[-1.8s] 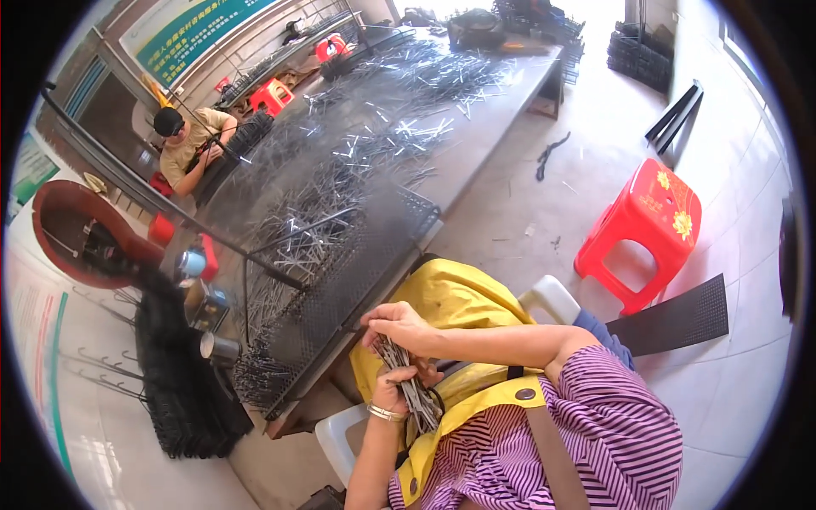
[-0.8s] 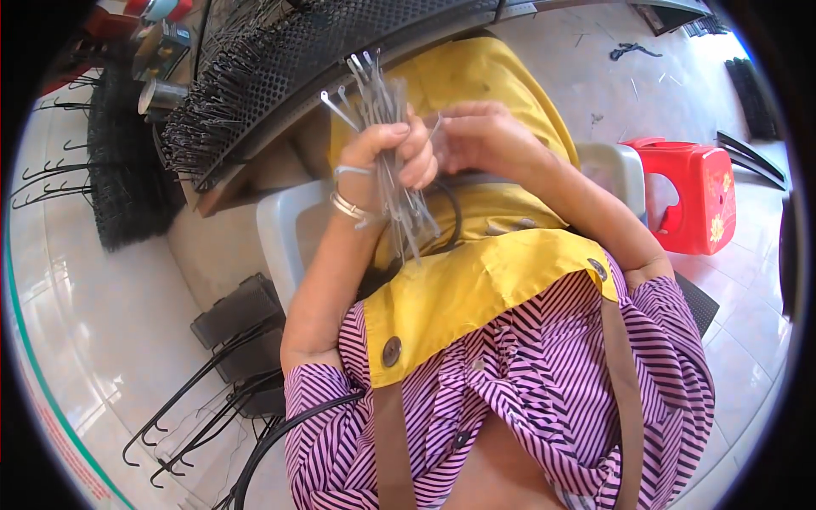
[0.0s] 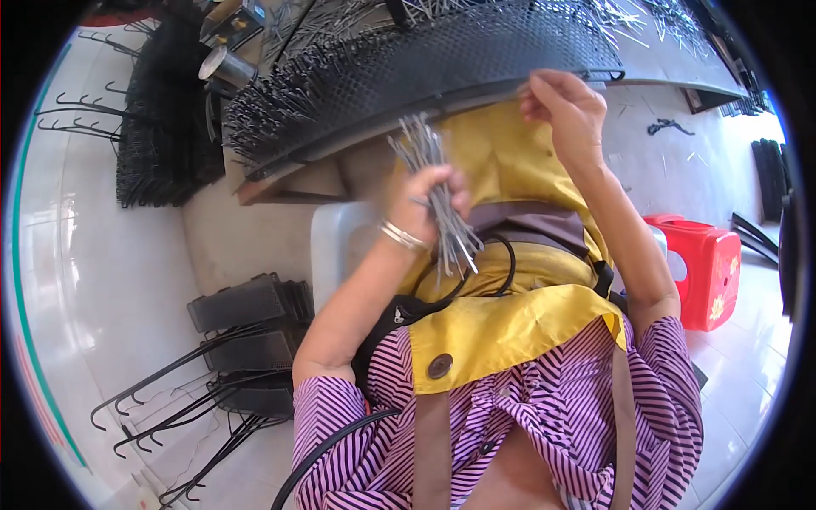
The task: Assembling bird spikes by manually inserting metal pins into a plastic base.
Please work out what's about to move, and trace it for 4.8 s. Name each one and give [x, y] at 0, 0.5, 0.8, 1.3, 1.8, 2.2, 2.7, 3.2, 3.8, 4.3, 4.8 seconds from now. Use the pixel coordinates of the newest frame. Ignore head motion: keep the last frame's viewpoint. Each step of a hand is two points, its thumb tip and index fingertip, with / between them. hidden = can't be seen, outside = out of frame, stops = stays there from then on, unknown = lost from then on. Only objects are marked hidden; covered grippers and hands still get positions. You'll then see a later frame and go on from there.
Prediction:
bundle of metal pins: [437, 198] [454, 211] [456, 209] [451, 203] [402, 189] [410, 202] [394, 202] [446, 208] [444, 202] [408, 190] [437, 208]
left hand: [444, 166]/[450, 172] [469, 189]/[471, 188] [472, 189]/[472, 192] [471, 188]/[471, 185] [418, 169]/[422, 162] [417, 185]/[416, 196] [412, 206]/[414, 197] [444, 181]/[451, 177] [468, 207]/[464, 187] [429, 178]/[427, 167] [450, 197]/[454, 203]
right hand: [535, 79]/[528, 77] [399, 11]/[397, 8] [375, 20]/[373, 18] [395, 36]/[401, 35] [456, 191]/[454, 186] [464, 170]/[453, 112] [405, 235]/[406, 215] [453, 195]/[454, 187] [483, 124]/[478, 140] [429, 29]/[422, 26] [404, 8]/[401, 4]

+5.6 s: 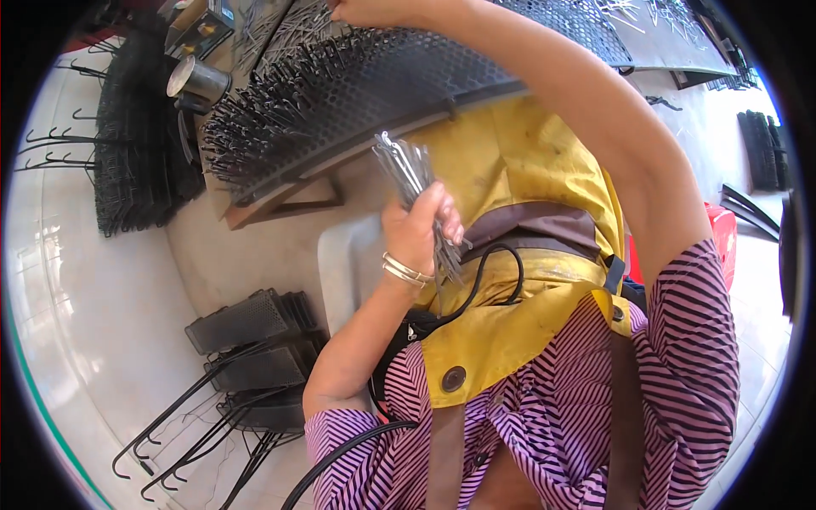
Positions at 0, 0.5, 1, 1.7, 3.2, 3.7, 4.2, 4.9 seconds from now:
thin metal pin: hidden hidden hidden outside [429, 50] [367, 12] [365, 23] hidden
left hand: [440, 187]/[442, 191] [437, 186]/[442, 186] [441, 192]/[447, 196] [438, 197]/[440, 198] [422, 184]/[428, 186] [430, 190]/[431, 189] [437, 192]/[436, 189] [438, 194]/[441, 189]
right hand: [344, 6]/[345, 2] [421, 134]/[423, 130] [439, 161]/[441, 154] outside [457, 18]/[454, 12] [377, 2]/outside [366, 1]/outside [366, 28]/[360, 22]

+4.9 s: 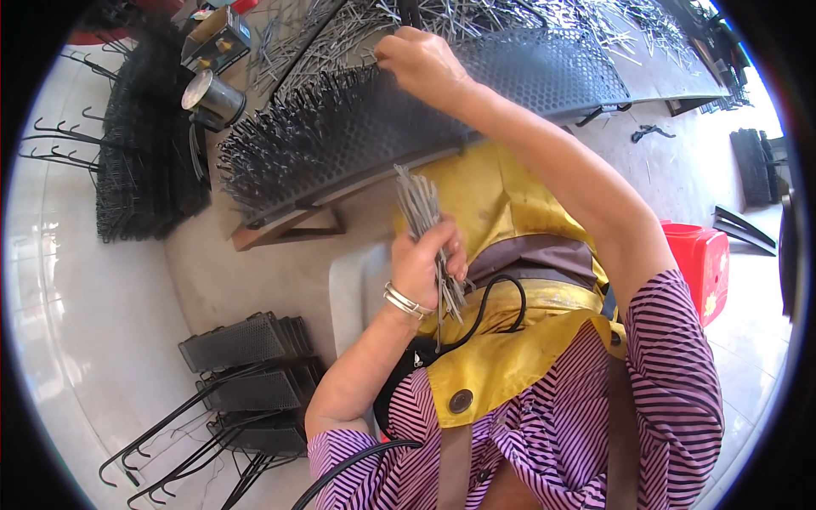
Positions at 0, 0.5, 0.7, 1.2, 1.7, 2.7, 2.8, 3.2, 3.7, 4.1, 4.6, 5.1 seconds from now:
thin metal pin: hidden hidden hidden [454, 188] [450, 83] [411, 53] [405, 63] [397, 66] [400, 64] [403, 62] [406, 60] hidden
right hand: [384, 61]/[379, 55] [438, 180]/[434, 164] [451, 198]/[448, 193] [465, 161]/[464, 163] [484, 42]/[484, 43] [426, 44]/[427, 44] [423, 49]/[423, 48] [414, 44]/[412, 45] [418, 28]/[419, 29] [419, 38]/[423, 40] [420, 32]/[417, 30] [404, 33]/[400, 34]

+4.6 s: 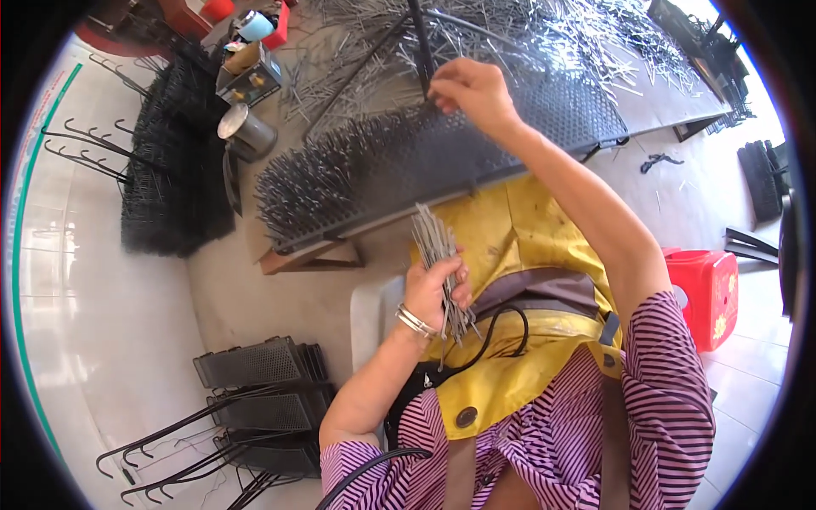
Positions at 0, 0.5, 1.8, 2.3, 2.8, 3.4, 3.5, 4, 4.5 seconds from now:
bundle of metal pins: [442, 270] [444, 273] [442, 274] [439, 272] [424, 264] [418, 269] stops
thin metal pin: [425, 108] hidden hidden [437, 92] [448, 130] hidden hidden hidden hidden
left hand: [455, 259]/[460, 249] [457, 261]/[462, 251] [454, 261]/[461, 251] [450, 259]/[456, 248] [435, 241]/[431, 233] [433, 255]/[434, 245] [433, 257]/[434, 247] [437, 257]/[436, 248] [440, 261]/[440, 248]
right hand: [437, 82]/[434, 80] [422, 84]/[419, 84] [420, 89]/[418, 89] [435, 52]/[435, 55] [460, 97]/[458, 96] [445, 87]/[444, 92] [431, 122]/[433, 110] [434, 129]/[435, 127] [423, 109]/[429, 108]

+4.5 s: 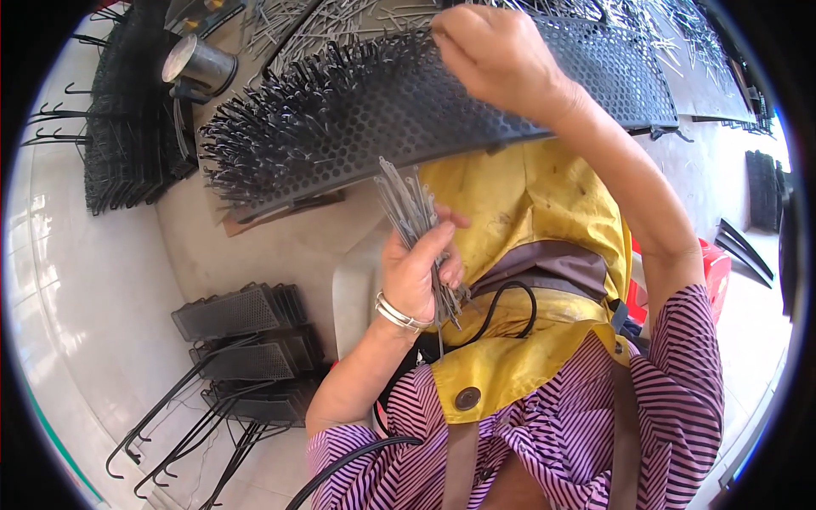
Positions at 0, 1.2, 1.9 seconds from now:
right hand: [448, 32]/[457, 31] [449, 160]/[462, 165] [450, 203]/[452, 213]

